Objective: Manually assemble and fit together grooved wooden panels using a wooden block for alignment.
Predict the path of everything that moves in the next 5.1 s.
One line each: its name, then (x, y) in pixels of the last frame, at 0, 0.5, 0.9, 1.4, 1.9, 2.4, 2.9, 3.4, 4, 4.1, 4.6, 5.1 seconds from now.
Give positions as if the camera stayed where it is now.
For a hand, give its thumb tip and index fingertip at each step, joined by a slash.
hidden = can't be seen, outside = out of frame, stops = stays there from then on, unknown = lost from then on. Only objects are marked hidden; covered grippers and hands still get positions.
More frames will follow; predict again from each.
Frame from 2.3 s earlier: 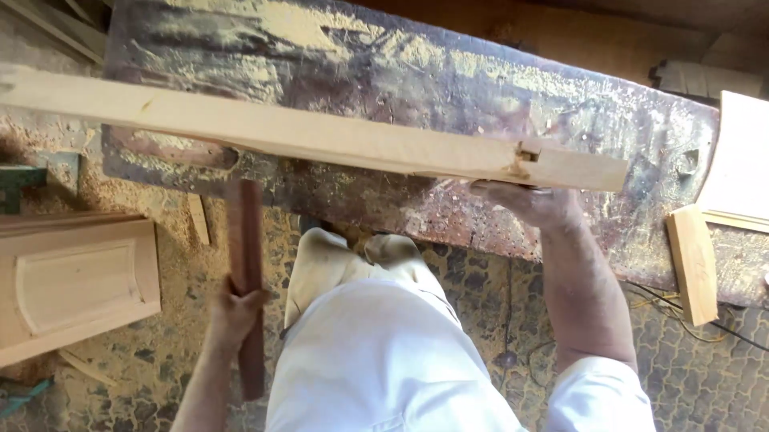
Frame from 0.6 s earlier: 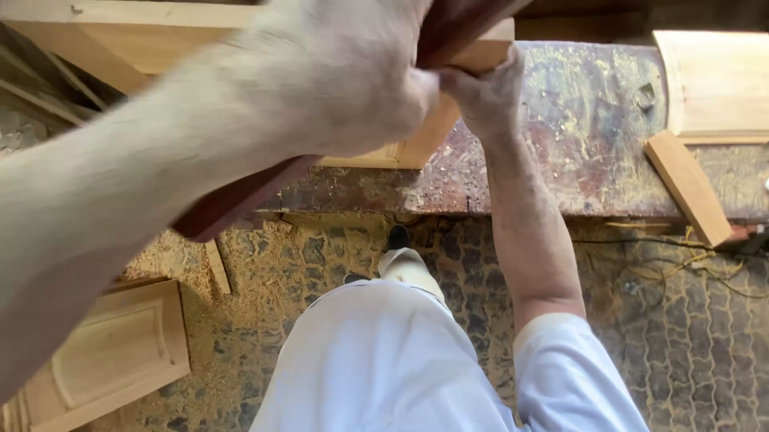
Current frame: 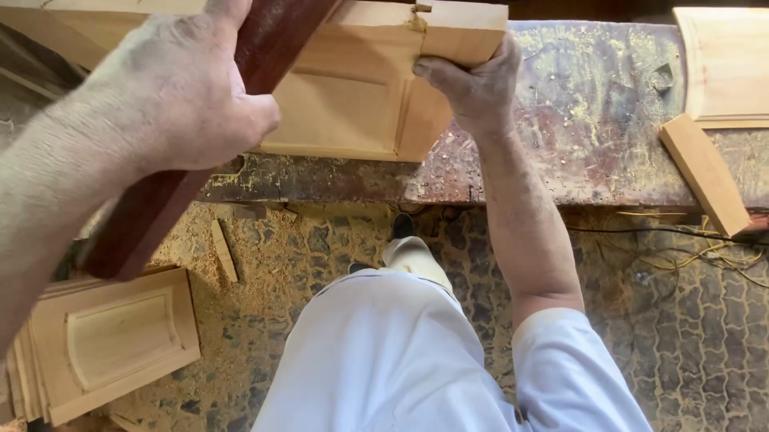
light wooden raised-panel cabinet door: (324, 90) (307, 88) (291, 103) (299, 87) (308, 100) (315, 76) (337, 75) (253, 114) (202, 103) (201, 104) (183, 88) (212, 77)
long dark reddish wooden block: (210, 126) (192, 93) outside (86, 117) (139, 128) (133, 127) outside (129, 305) (158, 289) (154, 266) (68, 248) (15, 110)
left hand: (244, 105)/outside (219, 124)/(189, 33) outside (91, 127)/(38, 32) (154, 155)/(118, 66) (153, 160)/(91, 94) outside (144, 302)/(130, 307) (169, 286)/(163, 287) (173, 270)/(162, 274) (116, 265)/(93, 264) (85, 171)/(52, 157)
right hand: (420, 54)/(429, 43) (426, 83)/(430, 67) (423, 88)/(428, 77) (425, 77)/(428, 55) (428, 94)/(435, 78) (426, 85)/(428, 77) (449, 115)/(448, 111) (282, 82)/(302, 57) (216, 67)/(241, 46) (217, 68)/(239, 42) (385, 63)/(384, 44) (362, 74)/(366, 57)

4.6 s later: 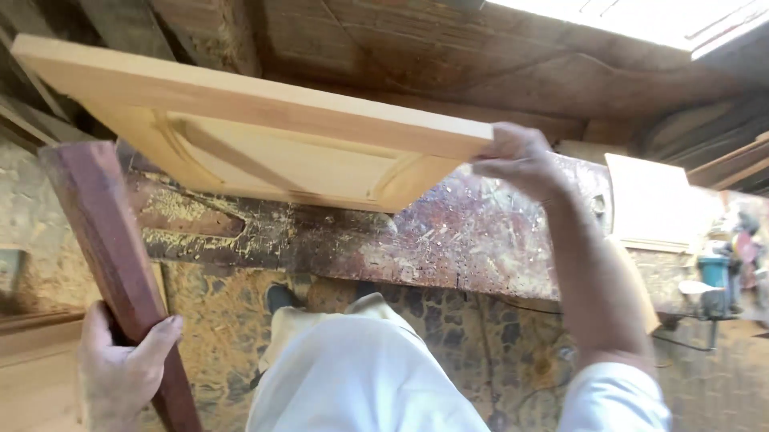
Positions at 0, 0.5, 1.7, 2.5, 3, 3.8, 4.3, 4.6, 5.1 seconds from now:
light wooden raised-panel cabinet door: (282, 154) (317, 151) (356, 172) (339, 159) (369, 150) (423, 154) (386, 139) (380, 147) (356, 156)
long dark reddish wooden block: (130, 294) (198, 177) (11, 186) (91, 141) (136, 69) (410, 148) (378, 131) (371, 137) (342, 141)
left hand: (176, 318)/(147, 314) (238, 238)/(208, 220) (72, 226)/(85, 213) (121, 215)/(97, 222) (166, 152)/(144, 157) (403, 184)/(391, 137) (369, 176)/(350, 124) (359, 169)/(347, 123) (329, 183)/(323, 140)
right hand: (472, 168)/(470, 151) (439, 168)/(439, 152) (510, 164)/(511, 163) (490, 173)/(500, 140) (476, 169)/(492, 133) (512, 132)/(495, 121) (524, 111)/(497, 131) (520, 116)/(499, 136) (525, 111)/(513, 123)

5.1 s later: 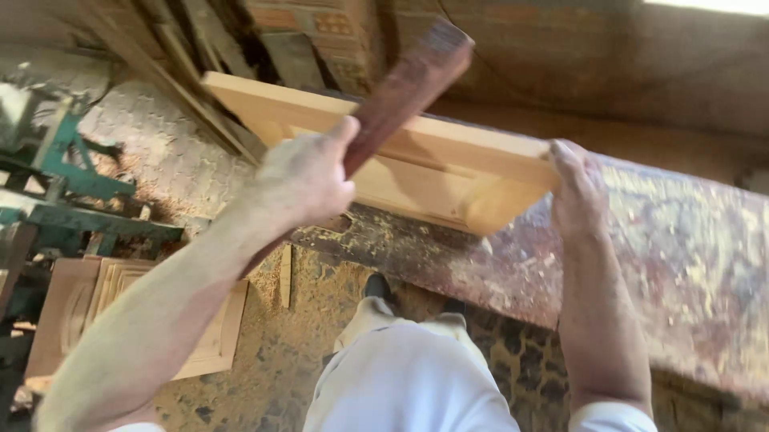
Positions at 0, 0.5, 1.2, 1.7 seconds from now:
light wooden raised-panel cabinet door: (384, 166) (389, 181) (421, 161) (437, 180)
long dark reddish wooden block: (358, 150) (287, 152) (268, 237) (277, 196)
left hand: (337, 183)/(343, 146) (269, 183)/(281, 135) (284, 238)/(272, 236) (292, 195)/(278, 185)
right hand: (563, 152)/(549, 162) (581, 163)/(567, 181) (615, 149)/(612, 134) (642, 214)/(642, 168)

